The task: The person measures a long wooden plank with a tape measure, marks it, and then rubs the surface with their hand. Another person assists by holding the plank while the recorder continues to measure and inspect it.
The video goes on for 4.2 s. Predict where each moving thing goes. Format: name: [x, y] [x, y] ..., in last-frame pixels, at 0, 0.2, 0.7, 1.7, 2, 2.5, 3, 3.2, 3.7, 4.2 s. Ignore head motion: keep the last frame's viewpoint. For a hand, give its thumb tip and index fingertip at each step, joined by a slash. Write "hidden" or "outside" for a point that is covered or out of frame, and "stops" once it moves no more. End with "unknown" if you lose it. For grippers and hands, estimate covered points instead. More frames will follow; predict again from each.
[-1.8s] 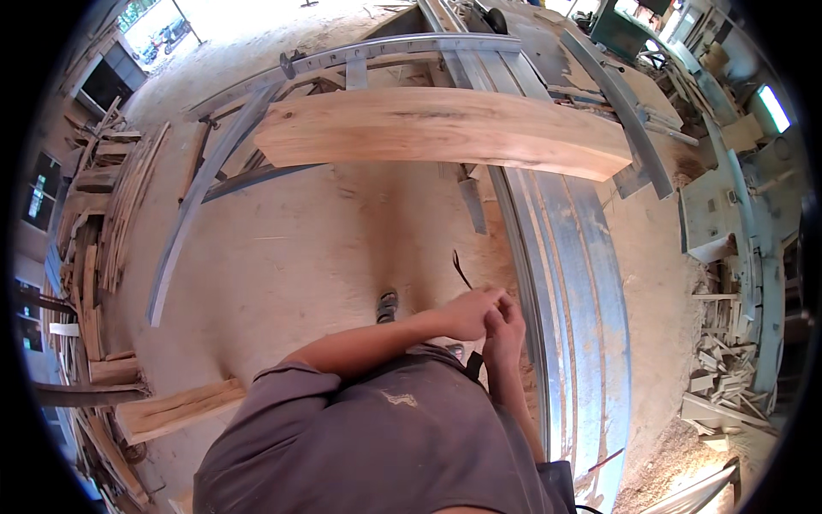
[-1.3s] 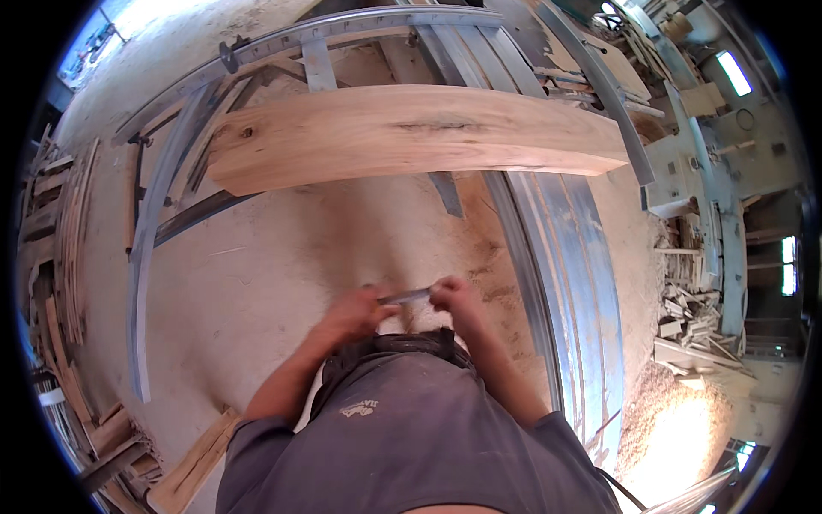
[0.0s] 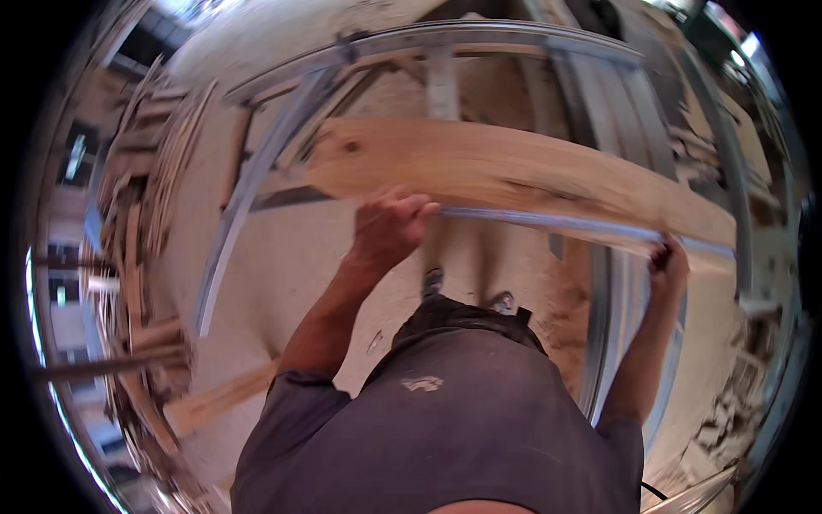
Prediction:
yellow tape measure: [405, 212] [316, 182] [311, 163] [311, 162] [307, 171] [300, 184] [302, 189] [306, 196] [339, 255] [343, 272]
left hand: [433, 206]/[427, 206] [352, 173]/[348, 175] [343, 155]/[338, 156] [344, 155]/[339, 157] [342, 166]/[336, 169] [336, 181]/[332, 182] [332, 186]/[328, 188] [329, 196]/[325, 196] [367, 263]/[367, 260] [374, 275]/[378, 274]
right hand: [670, 233]/[668, 241] [668, 247]/[656, 252] [557, 292]/[552, 291] [517, 319]/[513, 317] [515, 322]/[511, 320] [509, 319]/[506, 316] [499, 314]/[495, 312] [495, 317]/[493, 315] [585, 293]/[574, 268] [541, 254]/[528, 246]

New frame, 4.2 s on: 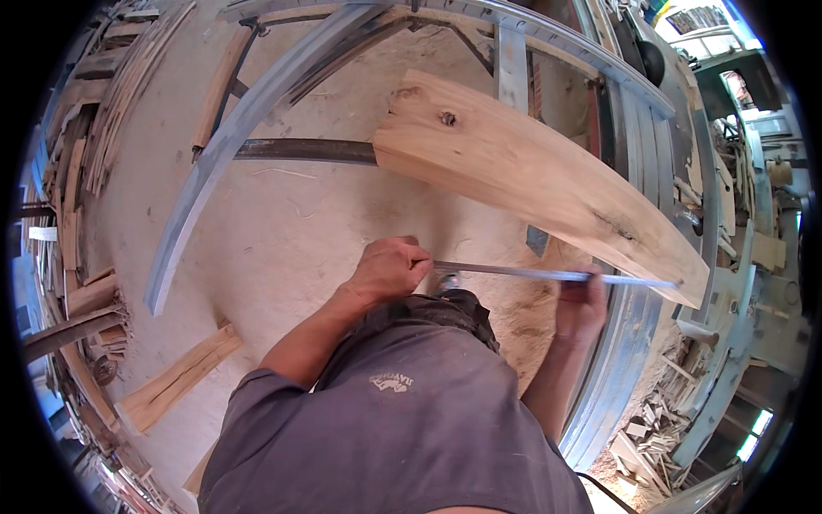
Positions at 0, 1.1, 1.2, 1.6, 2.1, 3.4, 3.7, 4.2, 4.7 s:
yellow tape measure: [406, 263] [405, 281] [400, 285] [401, 279] [518, 368] [602, 407] stops
left hand: [427, 266]/[428, 265] [314, 133]/[315, 125] [315, 133]/[317, 126] [322, 151]/[322, 148] [310, 144]/[309, 140] [500, 56]/[493, 39] [521, 46]/[515, 25] [522, 13]/[510, 6] [521, 15]/[510, 5]
right hand: [601, 278]/[592, 269] [413, 247]/[405, 261] [409, 250]/[401, 264] [436, 247]/[411, 258] [545, 359]/[542, 352] [610, 308]/[608, 303] [588, 271]/[581, 264] [603, 241]/[599, 227] [585, 214]/[578, 204]

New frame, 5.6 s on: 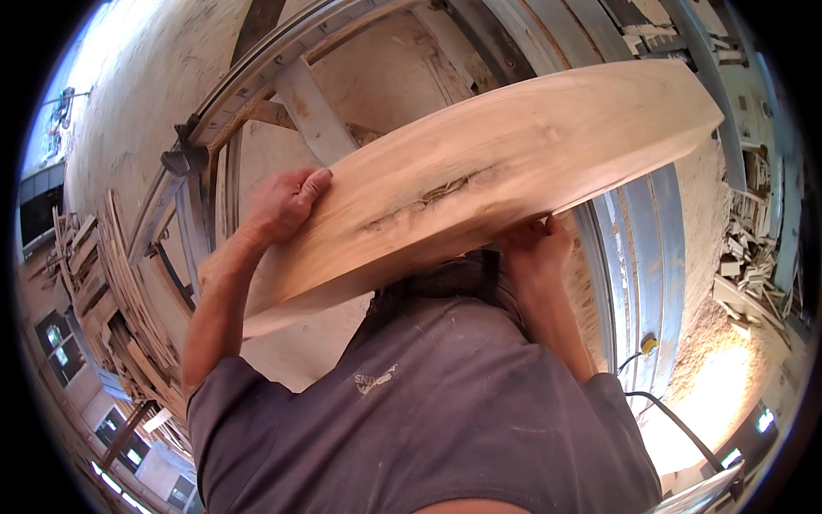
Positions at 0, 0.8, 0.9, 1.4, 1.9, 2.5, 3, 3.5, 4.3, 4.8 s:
long thick wooden plank: [443, 186] [432, 120] [438, 122] [444, 107] [438, 103] [434, 93] [448, 97] [440, 93] [462, 91] [440, 120]
left hand: [330, 176]/[321, 185] [353, 186]/[326, 171] [354, 182]/[327, 171] [348, 177]/[320, 178] [349, 166]/[320, 178] [343, 172]/[318, 139] [517, 106]/[477, 23] [508, 101]/[471, 19] [498, 73]/[483, 33] [495, 42]/[478, 26]
right hand: [545, 216]/[527, 200] [500, 212]/[492, 195] [514, 209]/[503, 198] [530, 110]/[528, 123] [602, 112]/[587, 155] [480, 189]/[495, 200] [505, 196]/[497, 194] [487, 167]/[477, 152] [480, 163]/[466, 156] [490, 162]/[472, 169]

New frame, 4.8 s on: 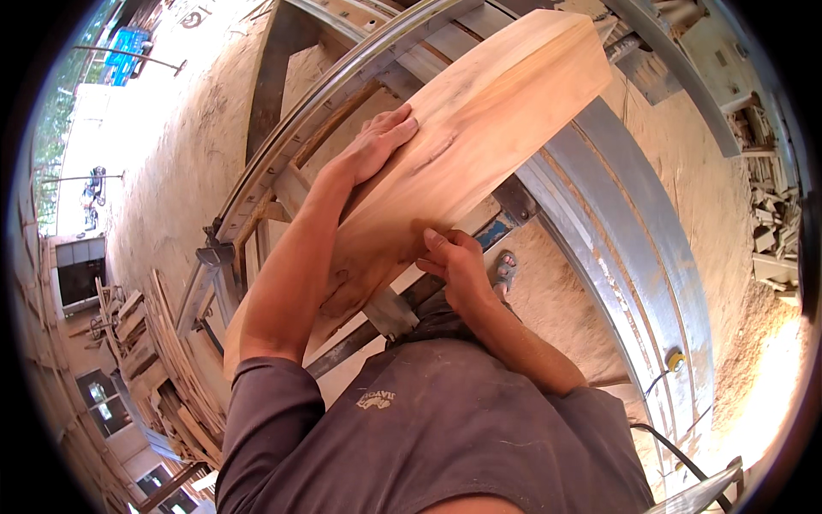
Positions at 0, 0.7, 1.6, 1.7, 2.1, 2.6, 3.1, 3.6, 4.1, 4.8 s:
long thick wooden plank: [417, 193] [418, 175] [407, 179] [408, 178] [411, 178] [404, 187] stops
left hand: [410, 122]/[405, 107] [408, 113]/[411, 106] [411, 108]/[418, 101] stops
right hand: [431, 230]/[427, 237] [475, 211]/[473, 202] [384, 238]/[397, 171] [384, 240]/[396, 172] [398, 228]/[383, 174] [463, 173]/[458, 123] [363, 292]/[329, 273] [361, 292]/[327, 271] [359, 291]/[323, 269] [361, 287]/[326, 258]

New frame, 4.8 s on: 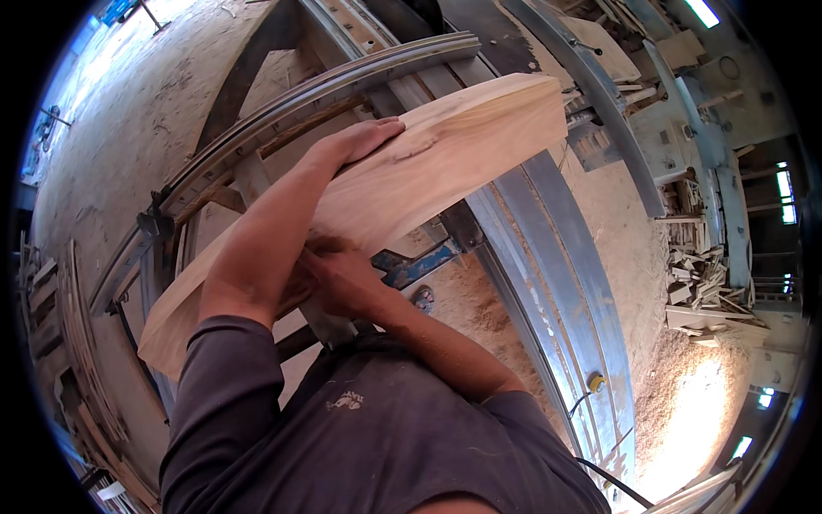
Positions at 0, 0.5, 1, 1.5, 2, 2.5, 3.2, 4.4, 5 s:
long thick wooden plank: [370, 195] [371, 194] [371, 192] [371, 194] [370, 194] [371, 193] [365, 206] [384, 229] [334, 267]
right hand: [318, 282]/[291, 244] [315, 281]/[290, 237] [315, 279]/[289, 237] [317, 281]/[292, 240] [334, 272]/[312, 235] [349, 259]/[335, 211] [349, 247]/[350, 248] [492, 243]/[495, 223] [547, 182]/[556, 164]

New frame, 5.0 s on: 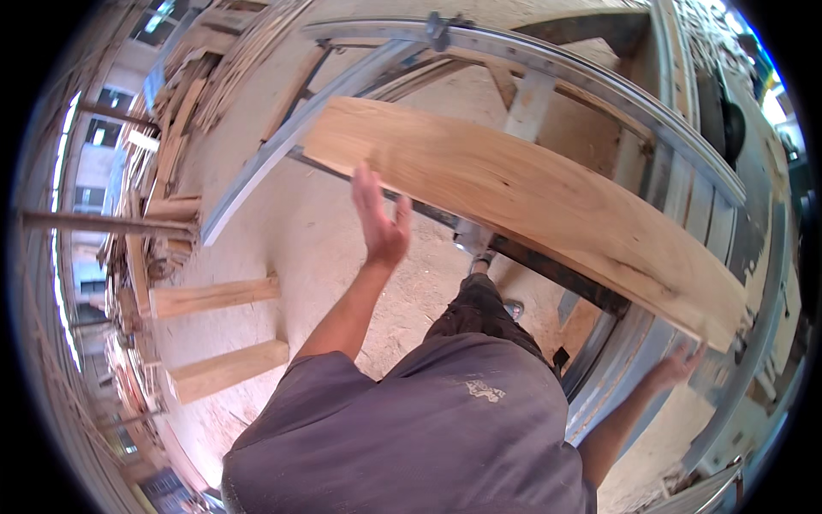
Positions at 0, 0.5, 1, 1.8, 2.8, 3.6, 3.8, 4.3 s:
long thick wooden plank: [539, 199] [564, 215] [597, 235] [598, 205] [593, 146] [562, 129] [558, 126] [577, 142]
left hand: [408, 199]/[373, 172] [313, 155]/[314, 151] [304, 151]/[312, 142] [309, 115]/[311, 117] [357, 63]/[339, 65] [359, 62]/[346, 59] stops
right hand: [687, 342]/[703, 340] [722, 356]/[723, 347] [719, 353]/[719, 342] [738, 325]/[732, 335] [733, 247]/[748, 256] [736, 250]/[750, 258] [738, 247]/[750, 256] [718, 242]/[736, 248]

